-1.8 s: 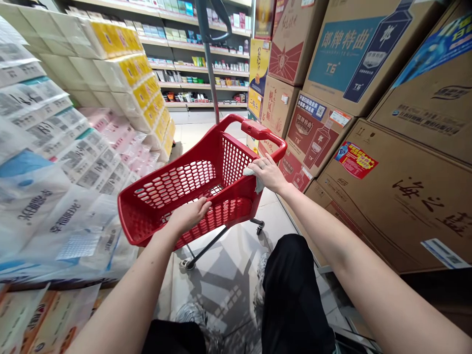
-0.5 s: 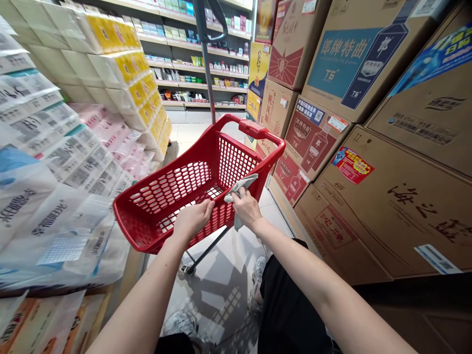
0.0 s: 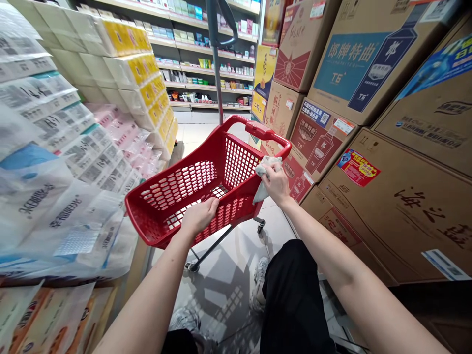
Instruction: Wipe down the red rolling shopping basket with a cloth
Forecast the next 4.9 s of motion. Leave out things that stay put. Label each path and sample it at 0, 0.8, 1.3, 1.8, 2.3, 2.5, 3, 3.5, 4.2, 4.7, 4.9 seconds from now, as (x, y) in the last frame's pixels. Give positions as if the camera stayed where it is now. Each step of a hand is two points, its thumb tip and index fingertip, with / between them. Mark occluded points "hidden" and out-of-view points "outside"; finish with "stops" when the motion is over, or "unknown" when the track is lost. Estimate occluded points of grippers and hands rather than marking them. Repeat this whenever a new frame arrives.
light grey cloth: (265, 174) (233, 195) (246, 188) (200, 218) (249, 184) (237, 192) (241, 188) (254, 175) (247, 183) (233, 208) (231, 211)
left hand: (217, 201)/(216, 206) (198, 205)/(201, 209) (185, 218)/(184, 230) (185, 218)/(186, 224) (188, 214)/(187, 225) (188, 212)/(186, 223) (186, 212)/(184, 223) (184, 211)/(181, 221) (187, 213)/(184, 224) (191, 213)/(187, 225) (191, 214)/(186, 225)
right hand: (264, 172)/(261, 166) (232, 198)/(222, 191) (238, 191)/(239, 189) (197, 217)/(195, 215) (246, 181)/(245, 181) (228, 195)/(229, 193) (237, 193)/(233, 185) (250, 176)/(247, 175) (244, 181)/(238, 179) (238, 201)/(233, 195) (235, 204)/(229, 198)

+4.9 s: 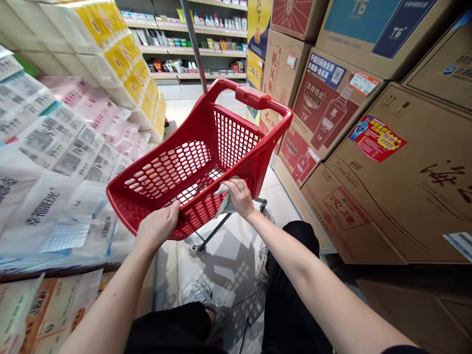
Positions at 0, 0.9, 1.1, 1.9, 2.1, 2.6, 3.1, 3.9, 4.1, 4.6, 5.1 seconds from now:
light grey cloth: (225, 198) (247, 169) (235, 166) (244, 170) (241, 174) (207, 206) (209, 206) (219, 211) (217, 210) (228, 208) (223, 209)
left hand: (179, 203)/(178, 214) (197, 192)/(197, 203) (194, 193)/(197, 203) (174, 204)/(178, 215) (178, 201)/(183, 213) unknown
right hand: (229, 189)/(222, 183) (254, 159)/(252, 147) (229, 164)/(231, 160) (240, 163)/(237, 159) (239, 168)/(234, 164) (203, 199)/(201, 195) (207, 203)/(203, 196) (221, 218)/(218, 205) (218, 217)/(214, 204) (230, 212)/(222, 202) (229, 212)/(220, 201)

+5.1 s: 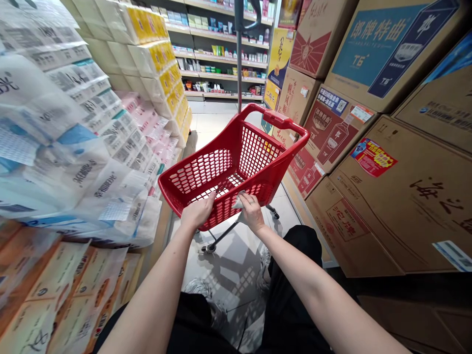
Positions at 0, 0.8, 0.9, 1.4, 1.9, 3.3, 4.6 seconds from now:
light grey cloth: (241, 202) (247, 199) (250, 200) (255, 204) (248, 208) (248, 190) (231, 202)
right hand: (245, 205)/(239, 195) (252, 202)/(246, 195) (255, 205)/(248, 198) (259, 205)/(254, 196) (252, 206)/(246, 198) (255, 179)/(252, 168) (227, 197)/(227, 197)

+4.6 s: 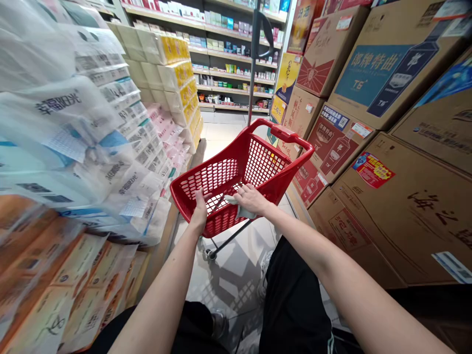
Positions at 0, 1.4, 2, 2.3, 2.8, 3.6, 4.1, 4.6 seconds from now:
red rolling shopping basket: hidden hidden (233, 180) (230, 180) (222, 183) (234, 178) (239, 176) (243, 175)
light grey cloth: (240, 205) (250, 197) (249, 198) (228, 210) (228, 214) (217, 215) (214, 215) (217, 212)
right hand: (237, 199)/(236, 199) (248, 193)/(246, 192) (238, 191)/(241, 191) (227, 206)/(221, 200) (226, 208)/(225, 207) (217, 208)/(215, 206) (215, 212)/(214, 210) (214, 216)/(216, 210)

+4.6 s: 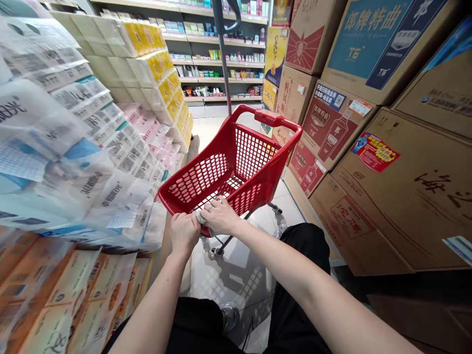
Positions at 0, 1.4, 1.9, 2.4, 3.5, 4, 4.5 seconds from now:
red rolling shopping basket: (232, 173) (223, 172) (220, 169) (222, 169) (211, 168) (212, 169) hidden
light grey cloth: (206, 216) (238, 178) (265, 183) (270, 153) (248, 157) (243, 169) (235, 186)
left hand: (196, 216)/(199, 224) (229, 201)/(228, 194) (224, 199)/(225, 193) (225, 200)/(226, 196) (228, 198)/(229, 192) (230, 197)/(230, 193) unknown
right hand: (203, 222)/(205, 214) (241, 186)/(233, 177) (279, 172)/(276, 172) (272, 151)/(270, 149) (254, 160)/(249, 158) (246, 173)/(242, 171) (237, 188)/(234, 187)

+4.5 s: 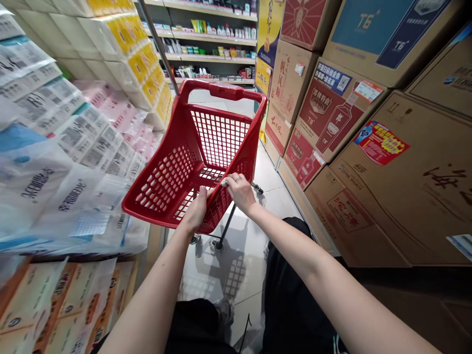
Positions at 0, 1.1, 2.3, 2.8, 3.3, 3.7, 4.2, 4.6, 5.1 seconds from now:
light grey cloth: (225, 183) (210, 209) (206, 218) (217, 211) (223, 204) (229, 207) (236, 192) (232, 207) (223, 224)
right hand: (228, 186)/(224, 184) (212, 210)/(210, 208) (207, 215)/(201, 211) (220, 203)/(214, 197) (226, 197)/(222, 193) (224, 192)/(224, 194) (234, 181)/(229, 181) (236, 194)/(230, 185) (230, 215)/(231, 214)

